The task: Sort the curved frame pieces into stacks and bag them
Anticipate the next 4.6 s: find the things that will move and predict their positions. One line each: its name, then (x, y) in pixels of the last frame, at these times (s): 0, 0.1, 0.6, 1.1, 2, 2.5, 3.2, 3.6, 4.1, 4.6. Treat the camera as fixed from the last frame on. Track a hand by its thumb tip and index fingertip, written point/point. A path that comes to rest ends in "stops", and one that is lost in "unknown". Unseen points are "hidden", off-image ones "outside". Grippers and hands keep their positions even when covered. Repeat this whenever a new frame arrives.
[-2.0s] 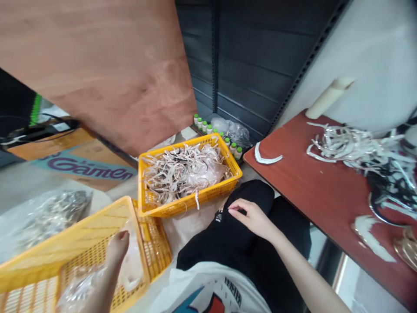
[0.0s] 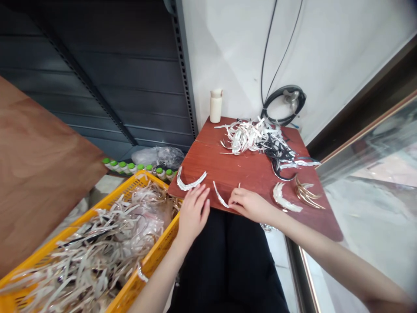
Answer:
white curved frame piece: hidden hidden hidden hidden (222, 167) (223, 192) hidden hidden hidden hidden
white curved frame piece: hidden hidden hidden hidden hidden hidden (233, 150) (227, 146) (247, 196) (237, 187)
left hand: (207, 203)/(210, 188) (217, 209)/(221, 194) (211, 207)/(214, 192) (225, 207)/(232, 202) (227, 208)/(231, 206) (228, 208)/(224, 193) (228, 208)/(232, 201) (226, 208)/(232, 201) (236, 212)/(240, 204) (237, 214)/(242, 208)
right hand: (231, 205)/(230, 209) (230, 205)/(228, 206) (233, 163)/(231, 161) (250, 155)/(249, 152) (227, 172)/(224, 173) (226, 193)/(224, 195) (236, 153)/(233, 150) (232, 147)/(231, 150) (242, 205)/(245, 207) (239, 196)/(235, 198)

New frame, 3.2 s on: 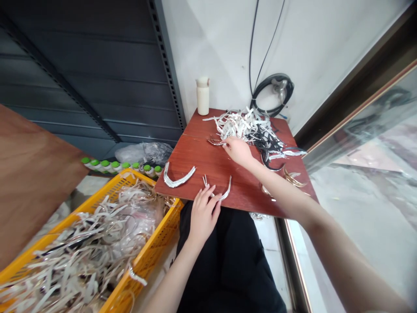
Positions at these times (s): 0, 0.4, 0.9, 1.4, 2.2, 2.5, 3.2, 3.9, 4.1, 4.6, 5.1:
stack of white curved frame pieces: (219, 198) (219, 198) (215, 197) (216, 200) (218, 198) (220, 196) (218, 197) (217, 198) (217, 199) (209, 198) (215, 197)
white curved frame piece: (222, 143) (216, 139) (234, 191) (225, 182) (223, 192) hidden hidden hidden hidden hidden hidden
black curved frame piece: (214, 143) (214, 143) (214, 143) (214, 143) (214, 143) (214, 143) (220, 140) (224, 166) stops
white curved frame piece: hidden hidden hidden hidden hidden hidden hidden (231, 152) (216, 177) (204, 187) (211, 188)
left hand: (218, 203)/(222, 195) (216, 203)/(222, 196) (225, 207)/(229, 199) (227, 209)/(231, 202) (219, 203)/(218, 190) (223, 199)/(223, 192) (219, 201)/(220, 194) (216, 202)/(218, 196) (215, 203)/(216, 198) (211, 202)/(205, 190) (214, 201)/(213, 191)
right hand: (225, 146)/(222, 144) (221, 141)/(220, 143) (229, 200)/(232, 202) (226, 191)/(223, 193) (228, 166)/(224, 164) (235, 150)/(233, 149) (234, 142)/(234, 144) (233, 143)/(230, 148) (215, 174)/(218, 181) (207, 179)/(208, 176) (218, 193)/(219, 197)

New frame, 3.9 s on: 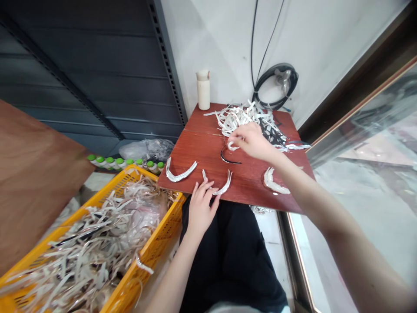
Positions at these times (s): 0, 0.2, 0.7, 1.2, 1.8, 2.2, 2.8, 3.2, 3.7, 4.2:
white curved frame piece: (231, 146) (217, 172) (205, 182) (212, 182) hidden hidden hidden hidden hidden hidden
white curved frame piece: hidden (236, 147) (236, 147) (236, 147) (232, 141) (241, 124) (208, 177) (209, 180) hidden hidden
left hand: (217, 196)/(219, 190) (216, 197)/(217, 192) (212, 196)/(206, 184) (215, 195)/(214, 185) (218, 197)/(221, 191) (218, 197)/(221, 191) (213, 199)/(216, 193) (214, 197)/(210, 185) (215, 198)/(210, 184) (215, 198)/(216, 191)
right hand: (233, 137)/(231, 142) (216, 168)/(219, 175) (208, 174)/(209, 170) (219, 187)/(220, 191) (236, 142)/(235, 143) (244, 124)/(238, 127) (209, 172)/(205, 170) (213, 183)/(215, 186) (215, 192)/(215, 193) (231, 140)/(228, 138)

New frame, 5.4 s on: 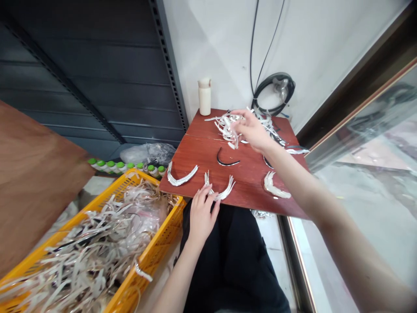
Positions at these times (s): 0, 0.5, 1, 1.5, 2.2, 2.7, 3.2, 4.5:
stack of white curved frame pieces: (220, 197) (219, 196) (219, 196) (217, 197) (219, 196) (217, 197) (210, 198) (222, 226)
white curved frame piece: (235, 136) (212, 181) (214, 182) (213, 188) hidden hidden hidden hidden
left hand: (217, 202)/(219, 194) (217, 202)/(219, 195) (217, 202)/(219, 194) (218, 202)/(216, 191) (217, 203)/(216, 190) (218, 203)/(213, 187) (214, 206)/(217, 201) (220, 232)/(227, 231)
right hand: (230, 127)/(231, 116) (208, 171)/(207, 168) (219, 186)/(221, 188) (215, 187)/(218, 189) (219, 191)/(219, 192) (222, 205)/(219, 197) (218, 219)/(213, 211) (226, 229)/(225, 230)

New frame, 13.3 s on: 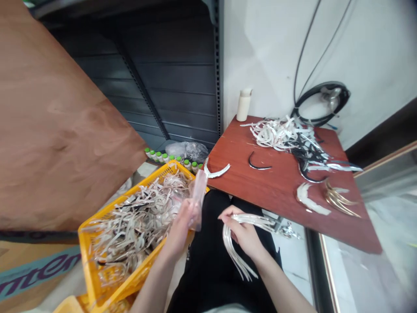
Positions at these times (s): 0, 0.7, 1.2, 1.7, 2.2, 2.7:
stack of white curved frame pieces: (233, 226) (268, 234) (274, 211) (272, 207) (276, 204) (276, 205)
empty clear zip bag: (197, 199) (254, 214) (252, 185) (249, 189) (252, 206) (257, 227)
left hand: (191, 203)/(194, 211) (252, 226)/(260, 214) (259, 196)/(254, 196) (267, 203)/(251, 197) (268, 214)/(253, 205) (269, 212)/(250, 206)
right hand: (224, 216)/(223, 221) (256, 219)/(255, 228) (265, 192)/(265, 205) (259, 194)/(264, 204) (260, 197)/(263, 207) (259, 198)/(261, 206)

